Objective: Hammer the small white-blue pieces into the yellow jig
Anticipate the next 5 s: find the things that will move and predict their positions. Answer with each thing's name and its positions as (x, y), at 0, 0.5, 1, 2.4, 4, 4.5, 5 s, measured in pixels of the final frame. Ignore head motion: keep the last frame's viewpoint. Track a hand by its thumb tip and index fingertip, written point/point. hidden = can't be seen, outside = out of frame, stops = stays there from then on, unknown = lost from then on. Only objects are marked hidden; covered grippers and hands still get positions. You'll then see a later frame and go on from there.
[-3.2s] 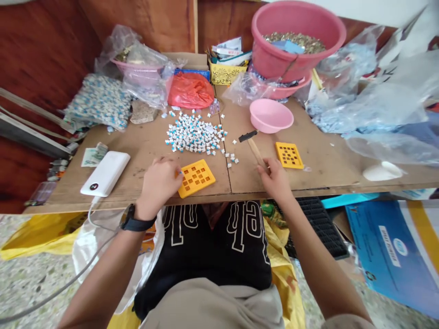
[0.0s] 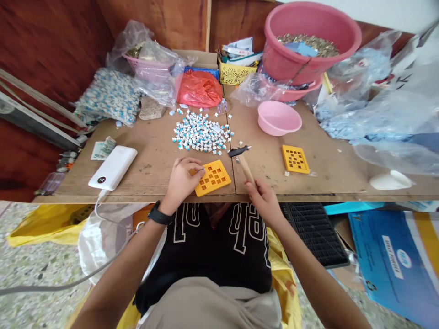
small wooden-handled hammer: (246, 169) (227, 174) (245, 167) (250, 166) (250, 167) (239, 171) (251, 168)
left hand: (202, 170)/(204, 172) (186, 166)/(182, 157) (187, 149)/(190, 149) (208, 164)/(214, 165) (211, 169)/(210, 173) (211, 180)/(205, 163) (198, 155)/(198, 157)
right hand: (246, 183)/(245, 187) (234, 191)/(232, 191) (244, 177)/(245, 185) (248, 174)/(246, 179) (249, 178)/(246, 184) (242, 187)/(242, 192) (249, 179)/(250, 185)

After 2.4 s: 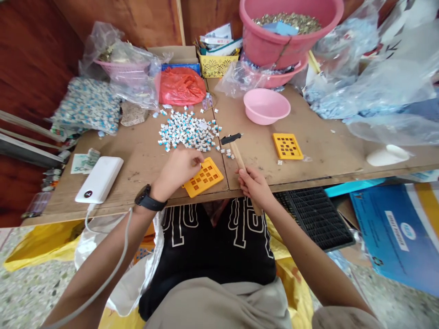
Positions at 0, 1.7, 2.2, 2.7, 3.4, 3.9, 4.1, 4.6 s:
small wooden-handled hammer: (239, 161) (239, 162) (228, 167) (240, 163) (244, 161) (234, 170) (227, 175) (233, 169)
yellow jig with square slots: (204, 177) (204, 177) (203, 180) (206, 176) (206, 176) (206, 177) (205, 176) (204, 167)
left hand: (196, 164)/(203, 164) (201, 169)/(201, 173) (201, 180)/(193, 164) (186, 156)/(187, 159) (193, 176)/(196, 175) (191, 179)/(190, 168) (196, 189)/(190, 174) (171, 162)/(171, 157)
right hand: (237, 169)/(237, 174) (239, 173)/(239, 179) (233, 184)/(234, 188) (239, 174)/(242, 181) (243, 173)/(244, 179) (239, 184)/(241, 188) (231, 193)/(230, 194) unknown

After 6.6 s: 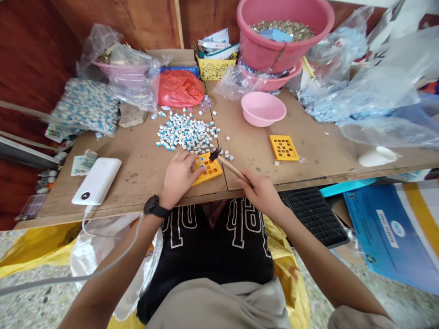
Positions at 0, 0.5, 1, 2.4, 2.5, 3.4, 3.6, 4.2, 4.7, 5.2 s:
small wooden-handled hammer: (233, 169) (229, 167) (236, 161) (236, 162) (236, 164) (239, 160) (243, 158) (244, 159) (241, 162) (238, 165)
left hand: (203, 166)/(199, 162) (169, 157)/(170, 157) (177, 147)/(179, 147) (206, 167)/(206, 170) (206, 166)/(206, 169) (180, 148)/(181, 148) (184, 147)/(184, 149) (212, 161)/(211, 165) (211, 161)/(209, 163) (185, 155)/(187, 156)
right hand: (237, 181)/(240, 182) (234, 181)/(233, 182) (236, 172)/(236, 179) (237, 173)/(237, 180) (237, 176)/(239, 183) (239, 171)/(240, 178) (241, 169)/(243, 175) (242, 169)/(243, 175) (242, 174)/(244, 179) (241, 177)/(241, 179)

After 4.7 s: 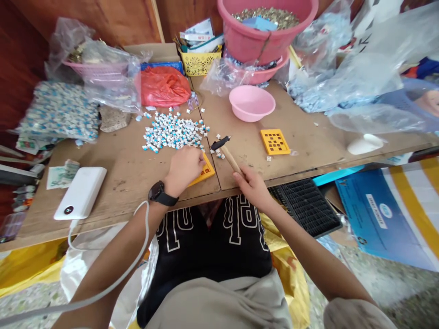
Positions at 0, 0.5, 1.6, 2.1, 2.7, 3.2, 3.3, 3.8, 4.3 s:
small wooden-handled hammer: (233, 162) (230, 165) (240, 161) (238, 161) (217, 175) (210, 180) (215, 174) (227, 165) (226, 166)
yellow jig with square slots: (201, 170) (201, 170) (201, 170) (201, 170) (191, 172) (196, 171) stops
left hand: (202, 163)/(201, 165) (174, 159)/(177, 160) (186, 166)/(186, 167) (187, 176)/(185, 180) (187, 178)/(183, 181) (162, 167)/(165, 167) (164, 160)/(167, 163) (177, 163)/(178, 163) (175, 162)/(180, 163)
right hand: (234, 174)/(236, 179) (234, 177)/(234, 179) (238, 170)/(240, 176) (237, 172)/(239, 177) (223, 188)/(224, 192) (218, 191)/(220, 195) (219, 187)/(223, 192) (225, 176)/(229, 183) (224, 177)/(230, 183)

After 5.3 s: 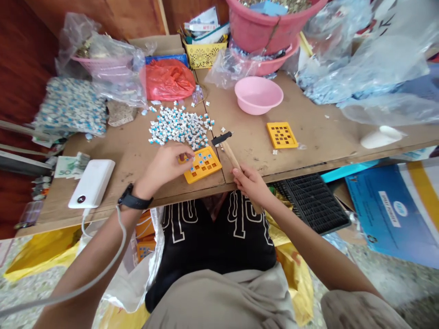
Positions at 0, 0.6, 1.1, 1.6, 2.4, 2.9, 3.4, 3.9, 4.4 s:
small wooden-handled hammer: (233, 159) (234, 165) (226, 168) (229, 160) (234, 157) (235, 157) (237, 157) (235, 168) (233, 158)
left hand: (193, 160)/(195, 160) (199, 167)/(202, 167) (188, 166)/(181, 154) (160, 146)/(161, 145) (171, 143)/(173, 141) (203, 162)/(209, 157) (205, 161)/(213, 160) (203, 163)/(208, 149) (165, 161)/(169, 160)
right hand: (230, 170)/(236, 177) (234, 177)/(238, 184) (230, 184)/(231, 188) (230, 172)/(237, 181) (234, 168)/(236, 175) (234, 167)/(237, 175) (235, 168)/(239, 176) (241, 180)/(243, 183) (232, 168)/(236, 175)

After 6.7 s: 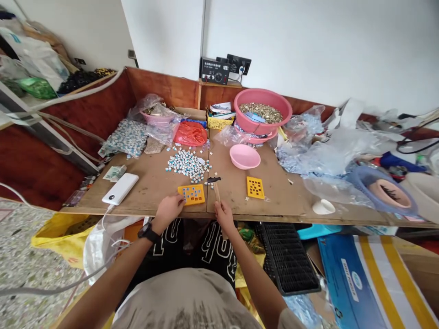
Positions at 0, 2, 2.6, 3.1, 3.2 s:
left hand: (184, 199)/(184, 203) (170, 168)/(172, 167) (191, 193)/(192, 193) stops

